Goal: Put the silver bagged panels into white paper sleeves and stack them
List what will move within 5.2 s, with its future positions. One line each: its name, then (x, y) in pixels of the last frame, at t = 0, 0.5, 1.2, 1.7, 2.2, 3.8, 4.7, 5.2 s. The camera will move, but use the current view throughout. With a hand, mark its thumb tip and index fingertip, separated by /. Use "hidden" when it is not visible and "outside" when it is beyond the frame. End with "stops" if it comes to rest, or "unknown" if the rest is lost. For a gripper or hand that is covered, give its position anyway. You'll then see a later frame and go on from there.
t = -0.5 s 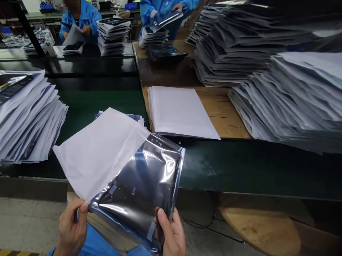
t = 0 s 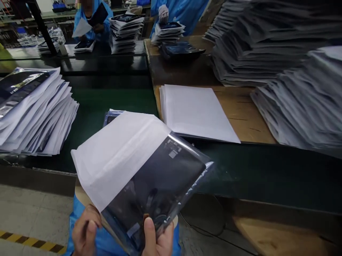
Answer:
silver bagged panel: (150, 186) (106, 248) outside outside (100, 244) hidden hidden hidden
white paper sleeve: (118, 156) (87, 192) (104, 228) (101, 244) (92, 224) (91, 217) (57, 238) (206, 94)
left hand: (89, 216)/(98, 222) (51, 222)/(60, 214) (72, 237)/(79, 235) outside/(76, 255) (70, 255)/outside (74, 211)/(74, 209) unknown

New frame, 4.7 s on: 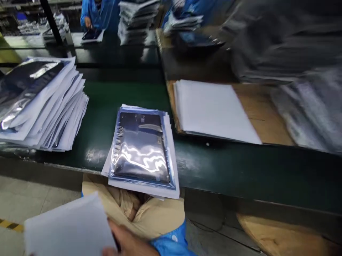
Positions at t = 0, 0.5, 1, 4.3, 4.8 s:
white paper sleeve: (71, 231) (241, 85) (224, 108) stops
right hand: (106, 253)/(99, 226) (266, 117)/(265, 112) (209, 139)/(206, 139) unknown

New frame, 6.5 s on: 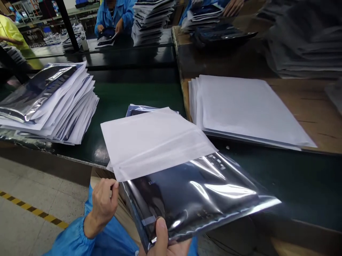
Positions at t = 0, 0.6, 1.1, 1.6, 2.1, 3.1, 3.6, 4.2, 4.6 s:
silver bagged panel: (187, 196) (181, 190) (152, 195) (114, 240) outside hidden hidden hidden hidden
white paper sleeve: (156, 144) (138, 144) (114, 151) (110, 196) (116, 218) (107, 202) (104, 213) (188, 141) (253, 93)
left hand: (116, 183)/(120, 186) (96, 175)/(105, 169) (86, 179)/(90, 176) (86, 198)/(87, 198) (94, 213)/(96, 213) (87, 230)/(84, 213) (79, 220)/(82, 217) (82, 169)/(89, 169) (119, 141)/(117, 142)
right hand: (162, 214)/(183, 210) (144, 221)/(169, 210) (139, 248)/(142, 225) (150, 212)/(145, 209) (151, 228)/(151, 221) (136, 217)/(137, 213) (143, 207)/(140, 200) (271, 178)/(258, 166) (256, 106)/(264, 105)

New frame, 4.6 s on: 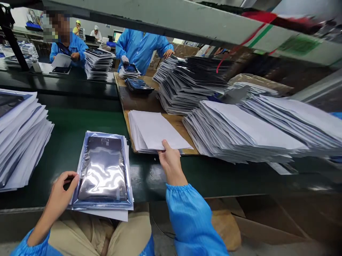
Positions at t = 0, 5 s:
left hand: (80, 176)/(78, 177) outside

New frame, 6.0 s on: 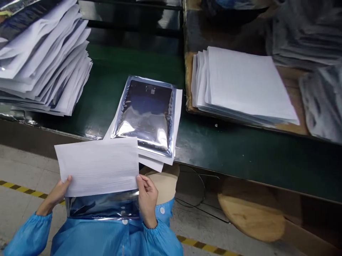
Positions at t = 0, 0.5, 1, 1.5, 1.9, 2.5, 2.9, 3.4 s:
silver bagged panel: (104, 205) (105, 220) (121, 219) hidden hidden hidden hidden hidden
white paper sleeve: (100, 167) (102, 190) (103, 192) (102, 194) (105, 199) (127, 171) (153, 138) (270, 62)
right hand: (138, 177)/(135, 177) (137, 201)/(135, 201) (128, 181)/(126, 178) (128, 174)/(127, 174) (133, 186)/(130, 188) unknown

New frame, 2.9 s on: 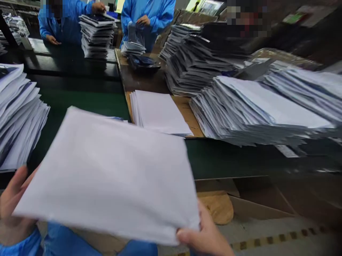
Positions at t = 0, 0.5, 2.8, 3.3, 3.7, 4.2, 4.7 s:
white paper sleeve: (115, 176) (165, 113) (168, 118) stops
silver bagged panel: (107, 154) (107, 154) hidden hidden (124, 182) (122, 181) (103, 230)
white paper sleeve: hidden hidden (99, 145) (88, 151) (93, 149) (89, 158) (78, 175)
left hand: (38, 157)/(58, 153) (74, 165)/(72, 167) (76, 180)/(92, 161) (71, 197)/(70, 204) (68, 195)/(70, 201) (76, 213)/(78, 214) (20, 222)/(30, 216)
right hand: (176, 231)/(167, 195) (156, 120)/(158, 122) unknown

